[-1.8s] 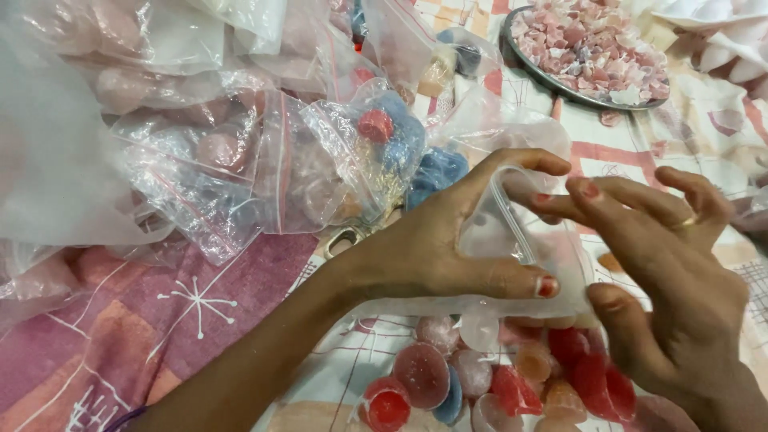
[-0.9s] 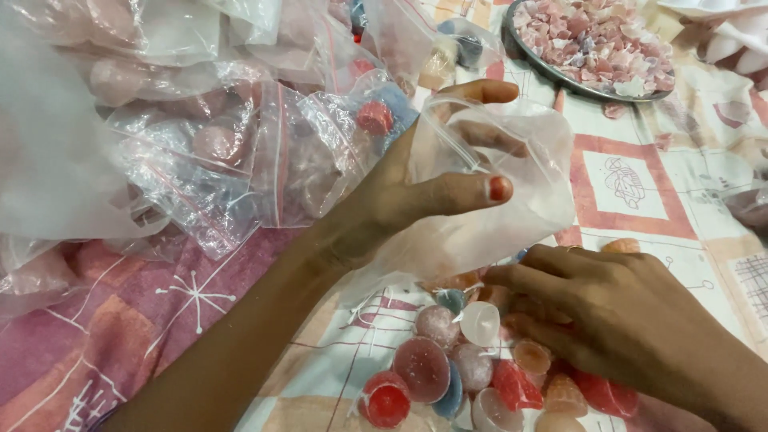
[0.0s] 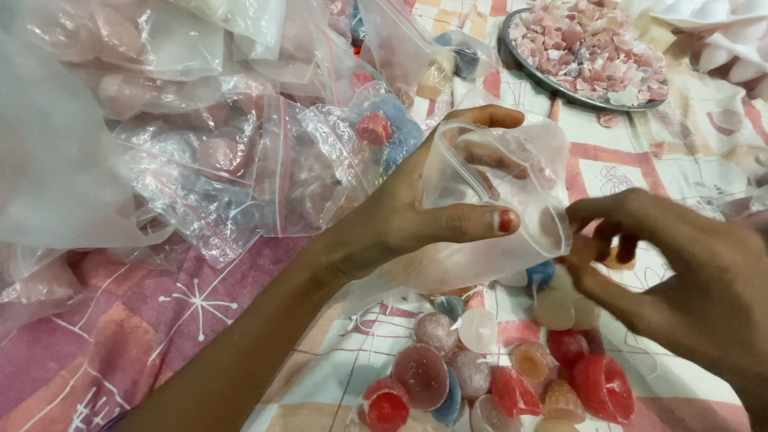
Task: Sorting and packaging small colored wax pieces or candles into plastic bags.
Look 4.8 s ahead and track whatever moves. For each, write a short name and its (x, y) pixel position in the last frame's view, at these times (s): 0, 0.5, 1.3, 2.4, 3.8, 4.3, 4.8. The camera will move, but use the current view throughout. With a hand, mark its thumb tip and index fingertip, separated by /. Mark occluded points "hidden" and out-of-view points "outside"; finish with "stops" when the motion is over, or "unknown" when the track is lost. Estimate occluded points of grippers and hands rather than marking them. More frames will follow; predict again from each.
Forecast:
clear zip bag: (486, 216) (495, 237) (475, 214) (473, 221) (467, 237) stops
peach wax cup: (530, 361) (530, 361) (530, 361) (530, 361) (530, 361) (535, 384) (575, 334)
ridged orange wax cone: (562, 401) (562, 401) (562, 401) (562, 401) (562, 401) (568, 393) (571, 297)
cream wax cup: (554, 308) (554, 308) (554, 308) (554, 308) (554, 308) (554, 308) (537, 322)
left hand: (506, 232)/(510, 117) (538, 278)/(538, 156) (486, 194)/(501, 100) (489, 200)/(504, 100) (510, 243)/(520, 120) (485, 223)/(514, 114) (491, 236)/(514, 117)
right hand: (570, 262)/(575, 217) (578, 234)/(576, 195) (500, 305)/(483, 270) (487, 319)/(452, 288) (598, 240)/(591, 222) (587, 429)/(515, 363) (593, 330)/(563, 295)

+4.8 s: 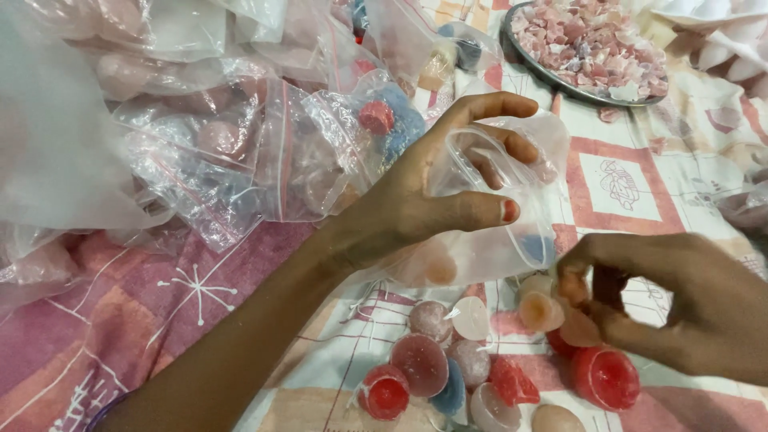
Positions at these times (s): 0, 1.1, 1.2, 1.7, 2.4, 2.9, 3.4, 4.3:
clear zip bag: (474, 222) (477, 225) (478, 226) (476, 224) (509, 219) (496, 212) (498, 205) (557, 251)
peach wax cup: (577, 324) (587, 245) (615, 208) hidden hidden hidden hidden hidden
ridged orange wax cone: (574, 288) (598, 212) (673, 178) hidden hidden hidden hidden hidden
cream wax cup: (540, 311) (539, 294) stops
left hand: (497, 220)/(522, 106) (508, 223)/(524, 114) (504, 226)/(530, 111) (507, 215)/(524, 117) (509, 170)/(537, 170) (482, 128)/(514, 135) (483, 138)/(487, 134) (522, 233)/(509, 215)
right hand: (595, 320)/(565, 286) (596, 239)/(606, 188) (641, 199)/(677, 143) (522, 304)/(516, 241) (601, 211)/(619, 162) (597, 210)/(591, 192) (600, 190)/(587, 194) (604, 266)/(612, 225)

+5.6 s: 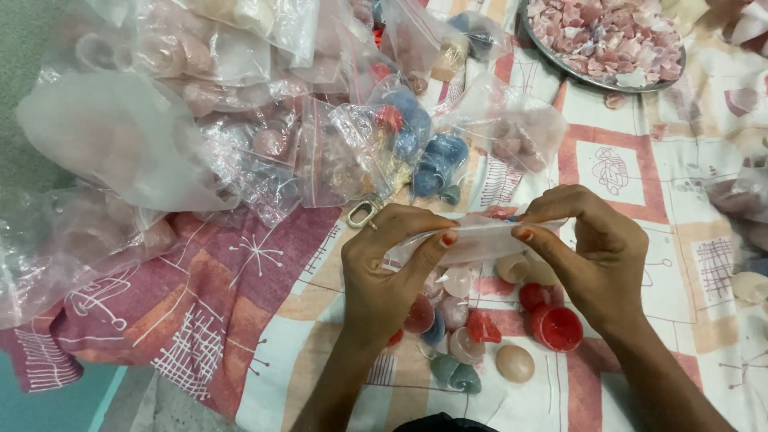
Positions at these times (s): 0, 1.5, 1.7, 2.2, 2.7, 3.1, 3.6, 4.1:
clear zip bag: (478, 244) (380, 48) (373, 53) stops
large red wax cup: (557, 328) (557, 328) (557, 328) (554, 319) (551, 308) (547, 313) stops
small crimson wax dome: (534, 296) (534, 296) (534, 296) (530, 291) (525, 284) stops
medium red wax cup: (394, 336) (394, 336) (394, 336) (395, 330) (396, 324) stops
large mauve wax cup: (419, 314) (419, 314) (419, 314) (408, 316) (397, 279) (400, 282) stops
slate blue wax cup: (434, 329) (434, 329) (434, 329) (425, 320) (419, 291) stops
broken red wax piece: (482, 326) (482, 326) (482, 326) (482, 295) (481, 258) stops
beige wax dome: (515, 362) (515, 362) (515, 362) (513, 340) (511, 313) stops
grey-green wax piece: (456, 374) (456, 374) (456, 374) (449, 358) (429, 305) stops
speckled pink wax dome: (418, 283) (418, 283) (418, 283) (416, 270) (413, 253) stops
speckled pink wax dome: (454, 312) (454, 312) (454, 312) (444, 306) (442, 249) stops
left hand: (447, 236)/(447, 224) (366, 60)/(359, 43) (402, 133)/(384, 71) (439, 360)/(424, 267) (405, 298)/(390, 238) (417, 305)/(393, 247) (421, 305)/(396, 250) (426, 316)/(397, 252)
right hand: (521, 235)/(529, 222) (605, 160)/(607, 146) (561, 189)/(560, 155) (454, 392)/(451, 301) (518, 293)/(535, 236) (727, 206)/(730, 201) (737, 198)/(725, 186) (737, 331)/(751, 304)

